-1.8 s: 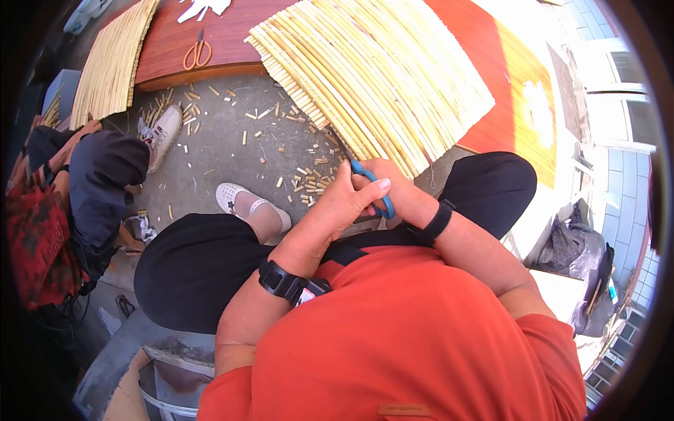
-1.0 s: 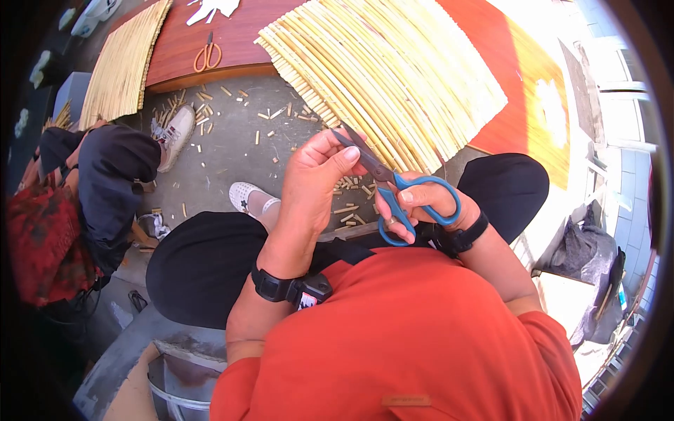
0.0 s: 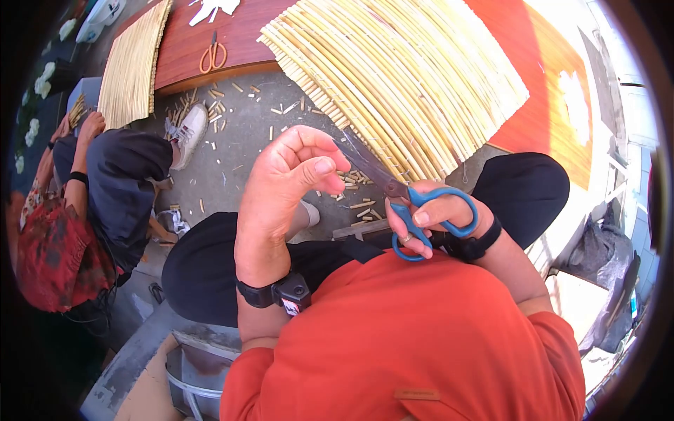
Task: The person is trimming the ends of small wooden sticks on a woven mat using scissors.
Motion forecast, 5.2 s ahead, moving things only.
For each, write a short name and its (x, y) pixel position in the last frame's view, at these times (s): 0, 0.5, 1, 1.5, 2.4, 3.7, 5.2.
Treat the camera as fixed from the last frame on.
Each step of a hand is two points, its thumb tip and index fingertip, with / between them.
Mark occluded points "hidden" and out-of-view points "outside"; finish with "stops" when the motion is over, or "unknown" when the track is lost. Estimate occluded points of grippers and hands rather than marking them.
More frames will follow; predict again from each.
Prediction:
blue-handled scissors: (400, 192) (306, 138) (373, 181) (389, 171) (379, 163) stops
left hand: (314, 141)/(327, 147) (305, 126)/(316, 118) (358, 171)/(366, 163) (326, 124)/(334, 131) (340, 124)/(345, 133) (339, 126)/(344, 133) unknown
right hand: (417, 221)/(407, 236) (371, 185)/(361, 144) (403, 202)/(372, 170) (380, 182)/(391, 194) (374, 186)/(383, 186) (374, 184)/(378, 190) (379, 182)/(379, 184)

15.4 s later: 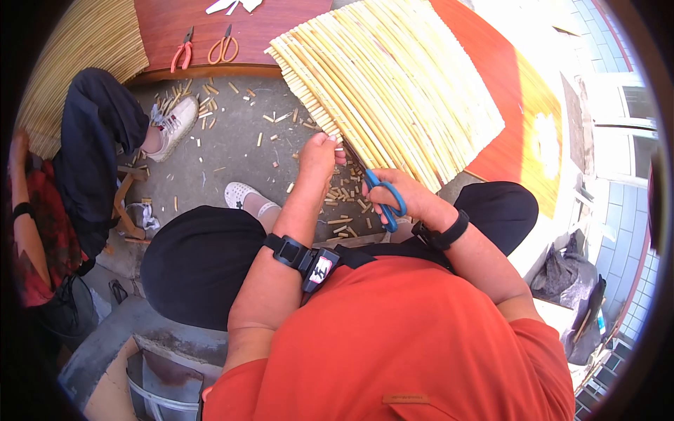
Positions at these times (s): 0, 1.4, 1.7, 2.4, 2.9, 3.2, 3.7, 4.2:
right hand: (370, 195)/(367, 197) (367, 194)/(366, 195) (366, 197)/(367, 198) (377, 208)/(378, 211) (370, 198)/(367, 201) stops

